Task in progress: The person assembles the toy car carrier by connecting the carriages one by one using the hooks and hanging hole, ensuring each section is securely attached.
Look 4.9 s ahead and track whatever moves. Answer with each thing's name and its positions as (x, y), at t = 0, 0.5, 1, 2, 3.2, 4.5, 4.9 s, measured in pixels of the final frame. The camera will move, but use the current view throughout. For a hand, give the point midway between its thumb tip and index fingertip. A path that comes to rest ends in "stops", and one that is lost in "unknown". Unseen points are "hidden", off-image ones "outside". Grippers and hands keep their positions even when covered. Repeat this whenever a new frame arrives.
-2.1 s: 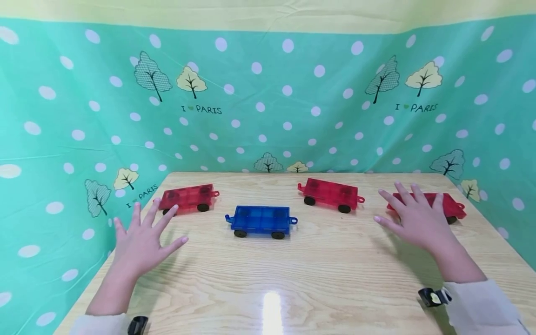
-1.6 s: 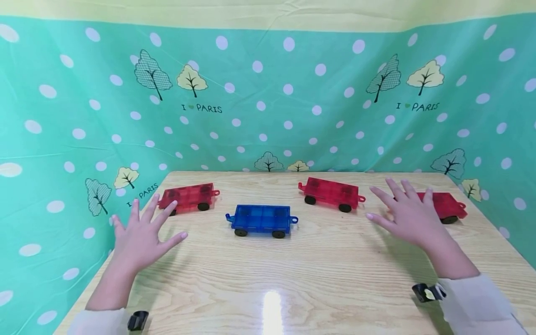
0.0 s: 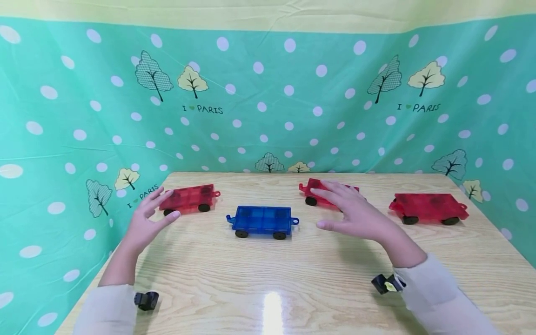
left hand: (170, 202) (173, 198) (179, 195) (190, 189) (197, 197) (199, 206) (201, 206)
right hand: (312, 208) (294, 216) (281, 217) (259, 222) (263, 220) (265, 215) (264, 212)

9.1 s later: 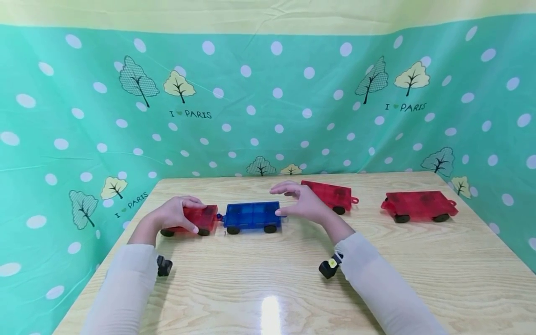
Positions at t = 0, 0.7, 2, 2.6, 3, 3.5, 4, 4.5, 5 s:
left hand: (197, 220) (195, 220) (193, 220) (193, 221) (193, 220) (193, 217) (200, 210) (205, 209) (210, 211)
right hand: (270, 202) (285, 201) (314, 191) (317, 193) (319, 193) (321, 195) (323, 197) (322, 201) (322, 205)

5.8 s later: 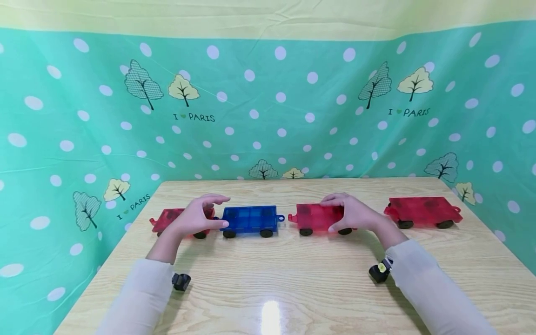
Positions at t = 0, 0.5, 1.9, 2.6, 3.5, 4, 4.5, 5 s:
left hand: (225, 213) (239, 216) (258, 221) (259, 223) (258, 222) (260, 221) (260, 222) (257, 227)

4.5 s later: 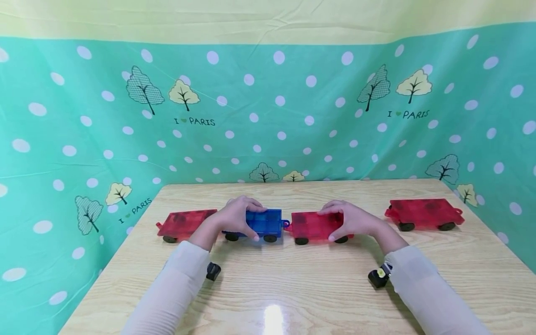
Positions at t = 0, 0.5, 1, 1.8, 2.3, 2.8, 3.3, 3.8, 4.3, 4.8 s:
blue toy carriage: (254, 223) (251, 227) (248, 227) (245, 228) stops
left hand: (260, 225) (258, 230) (255, 229) (251, 230) (250, 230) unknown
right hand: (320, 228) (319, 228) (320, 227) (335, 216) (351, 212) (372, 209) (400, 207) (424, 207) (428, 204) (418, 207)

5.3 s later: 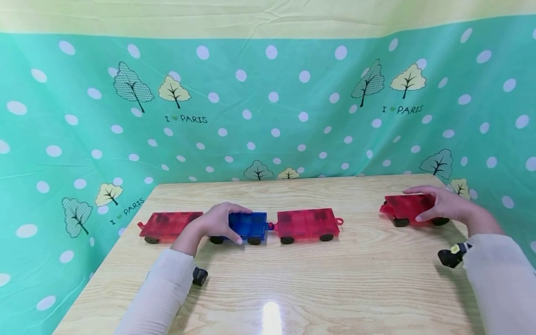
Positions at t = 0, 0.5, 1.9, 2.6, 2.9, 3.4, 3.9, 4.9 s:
red toy carriage: (418, 208) (409, 209) (393, 219) (382, 224) stops
left hand: (245, 229) (245, 229) (244, 229) (242, 229) (242, 230) (241, 229) (247, 222) (269, 219)
right hand: (409, 207) (402, 209) (388, 221) (376, 226) stops

